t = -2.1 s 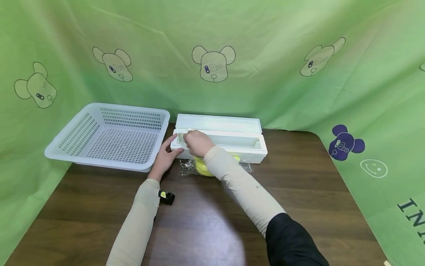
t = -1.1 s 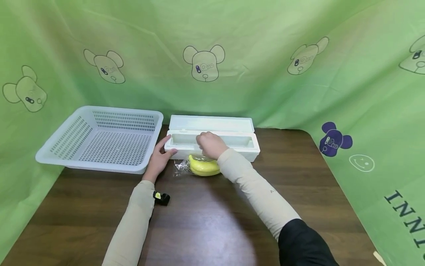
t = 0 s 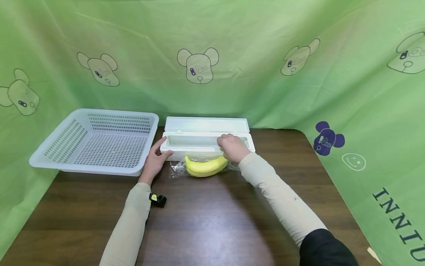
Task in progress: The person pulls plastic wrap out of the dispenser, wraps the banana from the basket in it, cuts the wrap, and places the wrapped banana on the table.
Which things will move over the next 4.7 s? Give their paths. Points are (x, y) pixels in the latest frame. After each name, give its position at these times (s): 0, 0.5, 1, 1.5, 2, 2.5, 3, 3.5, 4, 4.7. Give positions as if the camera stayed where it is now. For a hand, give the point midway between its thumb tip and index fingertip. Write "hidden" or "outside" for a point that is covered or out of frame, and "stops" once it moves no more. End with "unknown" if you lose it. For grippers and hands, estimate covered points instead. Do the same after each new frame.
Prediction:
clear plastic wrap sheet: (204, 164) (204, 164) (204, 164) (204, 164) (204, 164) (204, 164) (211, 165) (212, 165) (211, 164) (206, 163)
left hand: (180, 143) (180, 143) (181, 143) (180, 144) (180, 143) (181, 143) (183, 149) (185, 156) stops
right hand: (234, 149) (243, 149) (248, 150) (257, 150) (263, 150) (261, 149) (260, 148) (237, 148) (233, 150) (215, 150)

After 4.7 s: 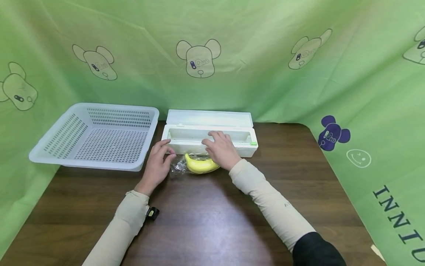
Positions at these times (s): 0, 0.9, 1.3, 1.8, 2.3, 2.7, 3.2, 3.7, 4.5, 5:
yellow banana bunch: (204, 165) (204, 165) (204, 165) (204, 165) (210, 172) (211, 176) (214, 179) (214, 180) (211, 178) (210, 177)
clear plastic wrap sheet: (202, 161) (203, 161) (205, 162) (206, 163) (208, 165) (208, 170) (209, 177) (212, 179) (207, 177) (208, 176)
left hand: (185, 155) (185, 150) (184, 149) (183, 147) (184, 148) (184, 155) (182, 182) (184, 183) (188, 174) (209, 169)
right hand: (217, 145) (225, 150) (231, 146) (233, 149) (240, 153) (244, 160) (251, 185) (246, 187) (237, 171) (228, 178)

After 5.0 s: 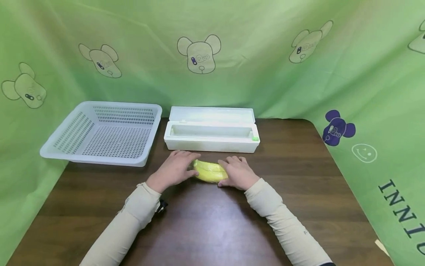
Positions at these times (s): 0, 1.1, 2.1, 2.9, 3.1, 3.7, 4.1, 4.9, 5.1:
yellow banana bunch: (211, 171) (217, 160) (215, 156) (218, 158) (218, 156) (208, 147) (201, 142) (221, 151) (225, 154)
clear plastic wrap sheet: (211, 171) (216, 159) (214, 156) (216, 158) (217, 156) (209, 148) (202, 143) (222, 152) (226, 155)
left hand: (212, 164) (226, 139) (211, 126) (212, 125) (219, 127) (202, 118) (193, 116) (209, 124) (215, 130)
right hand: (230, 173) (234, 165) (232, 164) (233, 166) (235, 165) (230, 156) (221, 148) (240, 148) (245, 150)

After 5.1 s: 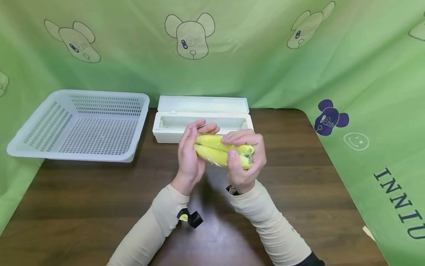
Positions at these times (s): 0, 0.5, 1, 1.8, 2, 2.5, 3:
yellow banana bunch: (223, 151) (227, 145) (238, 138) (216, 140) (223, 147) (235, 151) (245, 150)
clear plastic wrap sheet: (223, 151) (227, 145) (238, 138) (216, 140) (223, 147) (235, 151) (245, 150)
left hand: (210, 123) (210, 119) (218, 119) (206, 121) (214, 127) (225, 138) (238, 144)
right hand: (245, 146) (259, 131) (274, 125) (249, 126) (250, 138) (259, 143) (269, 143)

